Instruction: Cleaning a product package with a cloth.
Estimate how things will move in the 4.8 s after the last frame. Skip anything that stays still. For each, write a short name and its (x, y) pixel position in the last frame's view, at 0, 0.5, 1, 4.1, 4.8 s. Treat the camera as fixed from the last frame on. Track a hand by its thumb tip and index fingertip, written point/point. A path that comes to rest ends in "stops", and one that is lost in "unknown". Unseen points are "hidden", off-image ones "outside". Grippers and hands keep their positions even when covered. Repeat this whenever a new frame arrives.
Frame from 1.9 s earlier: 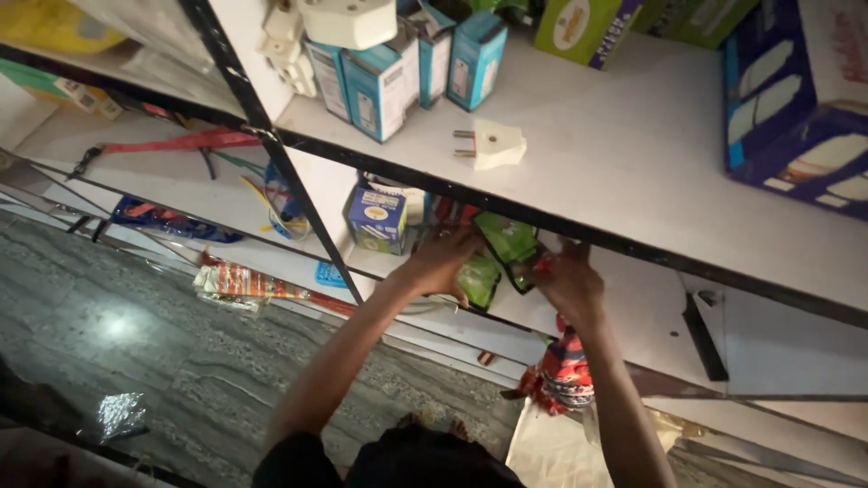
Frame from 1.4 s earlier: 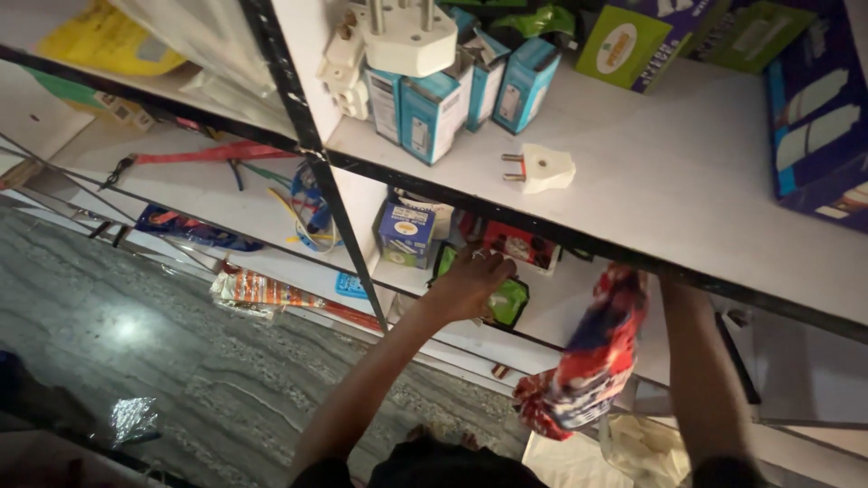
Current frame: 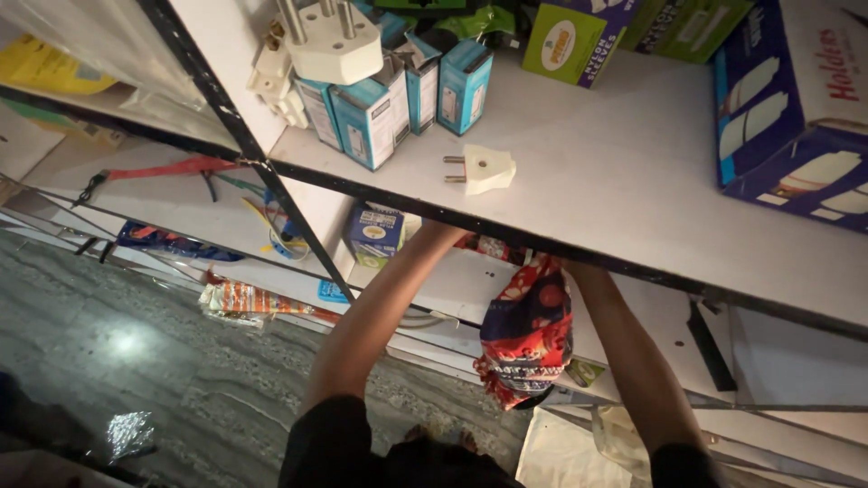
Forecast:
red patterned cloth: (526, 332) (523, 337) (540, 345) outside outside
left hand: (494, 197)/(491, 175) (494, 221)/(496, 199) (525, 274)/(524, 241) unknown
right hand: (549, 257)/(545, 234) (566, 258)/(566, 232) (583, 280)/(591, 251) outside outside

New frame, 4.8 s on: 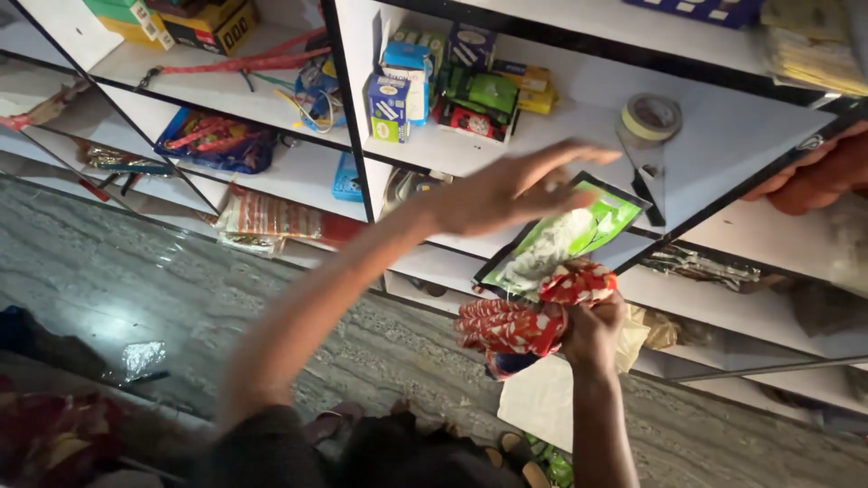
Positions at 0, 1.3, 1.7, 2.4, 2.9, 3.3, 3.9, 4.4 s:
red patterned cloth: (529, 323) (504, 310) (505, 309) (497, 302) (484, 306) (475, 305) (489, 307) (478, 301)
green packet with white contents: (559, 240) (525, 219) (520, 225) (509, 226) (515, 220) (495, 211) (501, 195) (506, 199)
left hand: (586, 215)/(609, 178) (474, 220)/(518, 229) (468, 223)/(509, 230) (469, 237)/(501, 216) (467, 232)/(493, 211) (453, 230)/(485, 214) (470, 226)/(488, 209) (451, 226)/(502, 231)
right hand: (563, 290)/(569, 266) (545, 233)/(530, 215) (541, 227)/(525, 212) (536, 235)/(523, 222) (525, 232)/(507, 223) (508, 253)/(495, 252) (518, 252)/(500, 243) (487, 256)/(480, 245)

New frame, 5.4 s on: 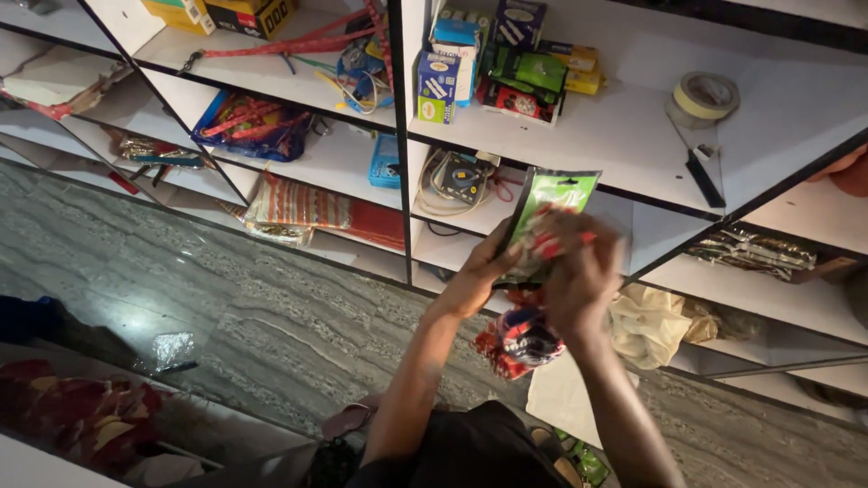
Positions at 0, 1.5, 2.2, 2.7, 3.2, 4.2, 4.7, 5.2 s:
red patterned cloth: (523, 323) (527, 336) (511, 332) (508, 310) (517, 327) (528, 319) (534, 304) (549, 306)
green packet with white contents: (545, 225) (546, 248) (532, 222) (517, 206) (518, 207) (554, 238) stops
left hand: (518, 250)/(528, 213) (511, 256)/(520, 223) (499, 250)/(534, 236) (483, 232)/(518, 218) (488, 230)/(520, 214) (519, 260)/(536, 244) (521, 262)/(539, 257) (517, 259)/(536, 247)
right hand: (572, 245)/(548, 227) (593, 262)/(583, 248) (558, 275)/(545, 252) (541, 285)/(520, 269) (560, 287)/(548, 254) (572, 254)/(550, 224) (569, 249)/(550, 219) (611, 249)/(595, 210)

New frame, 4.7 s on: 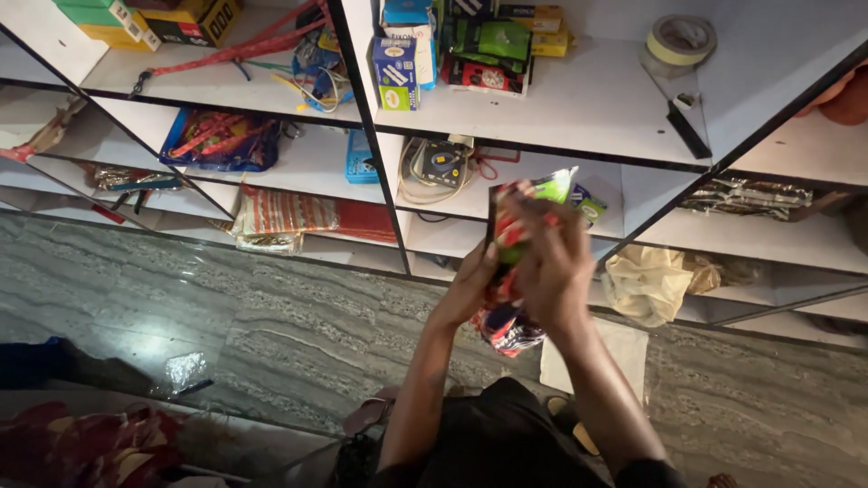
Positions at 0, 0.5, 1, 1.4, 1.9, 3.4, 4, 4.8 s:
red patterned cloth: (510, 291) (526, 291) (522, 302) (506, 296) (494, 316) (506, 312) (510, 312) (500, 293)
green packet with white contents: (526, 224) (523, 222) (523, 216) (535, 216) (508, 213) (498, 207) (532, 225) (543, 226)
left hand: (495, 248)/(516, 239) (491, 246)/(511, 230) (471, 237)/(511, 231) (477, 239)/(517, 230) (442, 239)/(500, 226) (479, 241)/(497, 221) (515, 265)/(514, 223) (511, 272)/(518, 244)
right hand: (539, 230)/(513, 203) (581, 223)/(558, 187) (567, 248)/(555, 220) (541, 254)/(521, 222) (531, 277)/(512, 249) (546, 266)/(530, 236) (555, 260)/(534, 232) (538, 259)/(513, 230)

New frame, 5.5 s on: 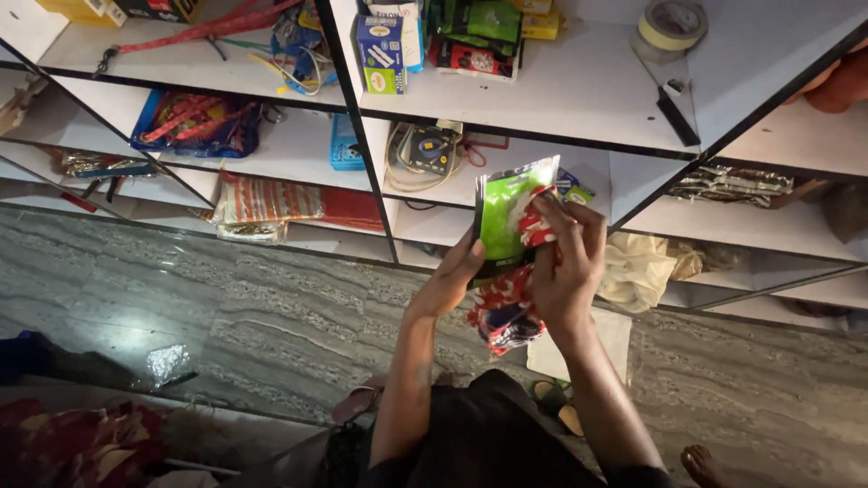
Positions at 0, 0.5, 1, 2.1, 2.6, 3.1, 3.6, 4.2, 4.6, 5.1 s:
red patterned cloth: (513, 291) (500, 296) (499, 297) (469, 300) (469, 308) (480, 313) (499, 292) (508, 287) (495, 293) (486, 296)
green packet with white contents: (513, 217) (505, 212) (493, 209) (467, 189) (493, 197) (509, 204) (508, 216) (516, 212) (502, 209) (485, 201)
left hand: (481, 242)/(492, 212) (471, 240)/(486, 213) (459, 235)/(481, 212) (434, 224)/(465, 201) (433, 231)/(482, 211) (454, 245)/(493, 199) (461, 247)/(498, 211) (464, 252)/(494, 211) (456, 249)/(489, 210) (439, 242)/(486, 210)
right hand: (552, 244)/(534, 210) (555, 241)/(538, 213) (544, 262)/(525, 230) (494, 290)/(476, 258) (501, 274)/(481, 245) (515, 257)/(495, 232) (545, 224)/(524, 185) (557, 213)/(536, 180) (543, 231)/(521, 203) (529, 250)/(510, 221)

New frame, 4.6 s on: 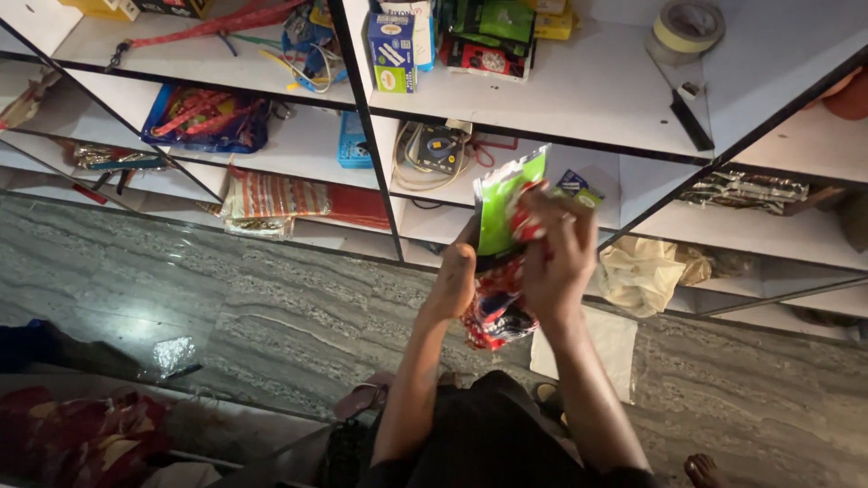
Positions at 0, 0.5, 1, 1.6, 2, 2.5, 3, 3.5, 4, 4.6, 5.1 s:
red patterned cloth: (499, 291) (490, 294) (495, 287) (506, 297) (516, 305) (530, 291) (514, 286) (504, 295) (514, 303) (503, 309) (508, 310)
green packet with white contents: (509, 207) (491, 199) (503, 181) (497, 178) (526, 202) (534, 222) (513, 180) (519, 176) (545, 189) (548, 187) (523, 188)
left hand: (461, 247)/(495, 208) (444, 240)/(492, 209) (452, 222)/(511, 212) (460, 207)/(489, 187) (493, 210)/(508, 202) (508, 226)/(522, 216) (484, 222)/(507, 219) (477, 210)/(510, 197) (462, 210)/(524, 194) (463, 217)/(520, 187) (516, 244)/(500, 185)
right hand: (549, 230)/(528, 202) (534, 250)/(516, 220) (530, 266)/(509, 236) (561, 255)/(547, 224) (562, 249)/(553, 227) (570, 269)/(565, 226) (554, 263)/(534, 232) (537, 274)/(514, 249) (555, 236)/(526, 219) (537, 247)/(515, 224) (567, 247)/(546, 214)

